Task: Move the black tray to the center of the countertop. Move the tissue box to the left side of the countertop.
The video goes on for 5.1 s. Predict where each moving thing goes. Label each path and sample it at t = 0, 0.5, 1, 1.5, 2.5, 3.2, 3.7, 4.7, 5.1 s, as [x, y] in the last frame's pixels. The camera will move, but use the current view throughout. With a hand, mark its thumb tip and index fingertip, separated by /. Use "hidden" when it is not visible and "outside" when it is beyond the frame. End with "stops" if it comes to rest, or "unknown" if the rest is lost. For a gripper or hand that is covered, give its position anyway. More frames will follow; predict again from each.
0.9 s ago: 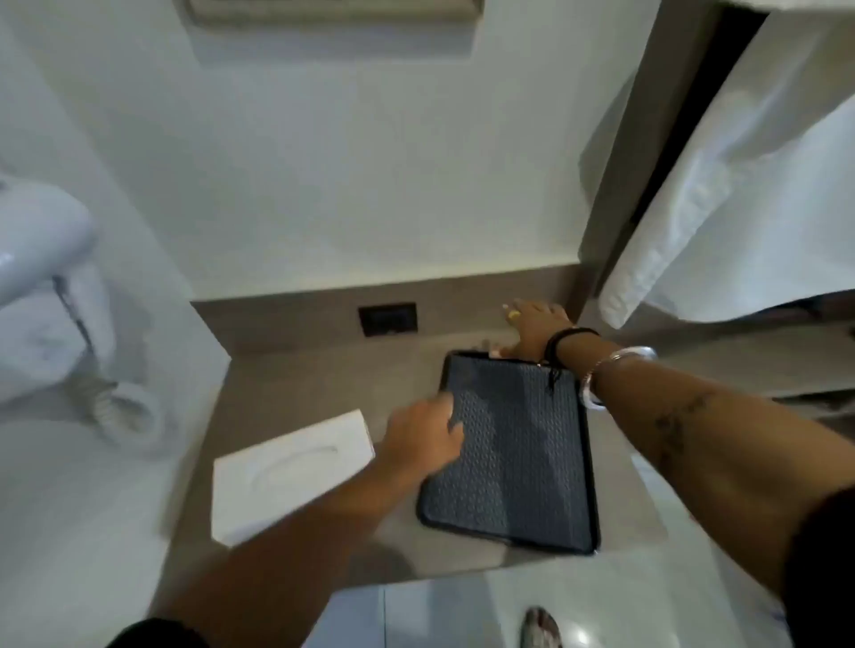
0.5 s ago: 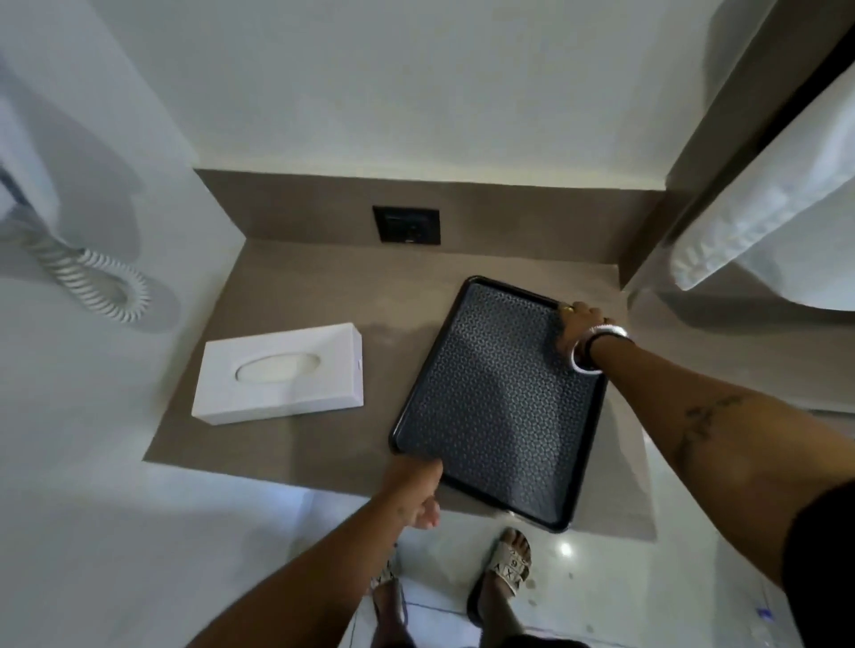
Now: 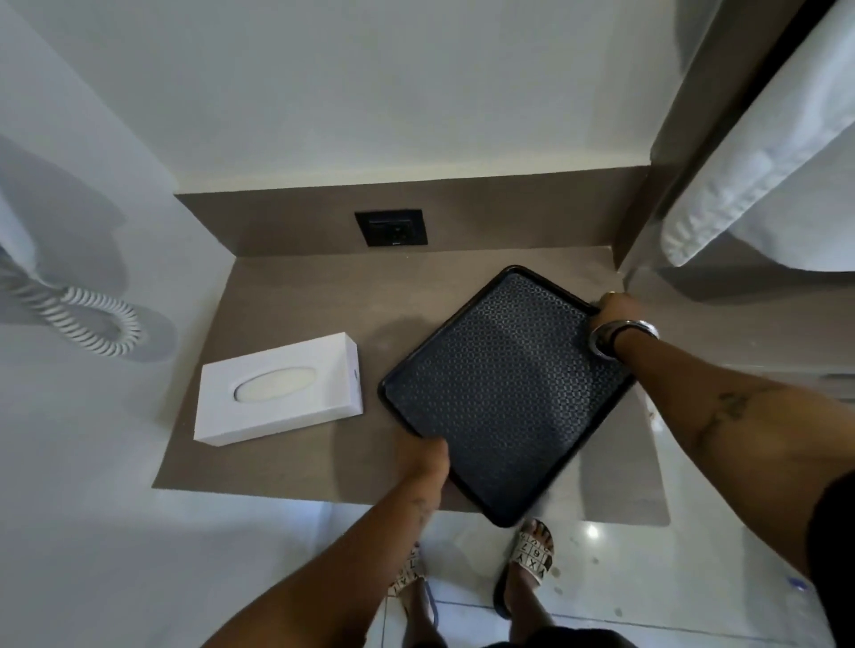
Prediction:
black textured tray: [508, 393] [499, 395] [498, 396] [498, 395] [500, 314] stops
white tissue box: [278, 387] [278, 387] [278, 387] [278, 387] [278, 387] [278, 387] [285, 386] [240, 358] [237, 357]
left hand: [434, 426]/[438, 431] [398, 383]/[403, 390] [400, 385]/[396, 374] [471, 530]/[458, 466] [470, 431]/[457, 375] [403, 399]/[383, 334] [291, 432]/[291, 337] [274, 346]/[194, 334] [267, 381]/[191, 350]
right hand: [598, 326]/[602, 319] [608, 411]/[610, 412] [609, 410]/[619, 416] [503, 514]/[536, 467] [495, 406]/[526, 367] [459, 415]/[493, 371] [358, 417]/[387, 370] [305, 386]/[332, 343] [308, 383]/[331, 340]

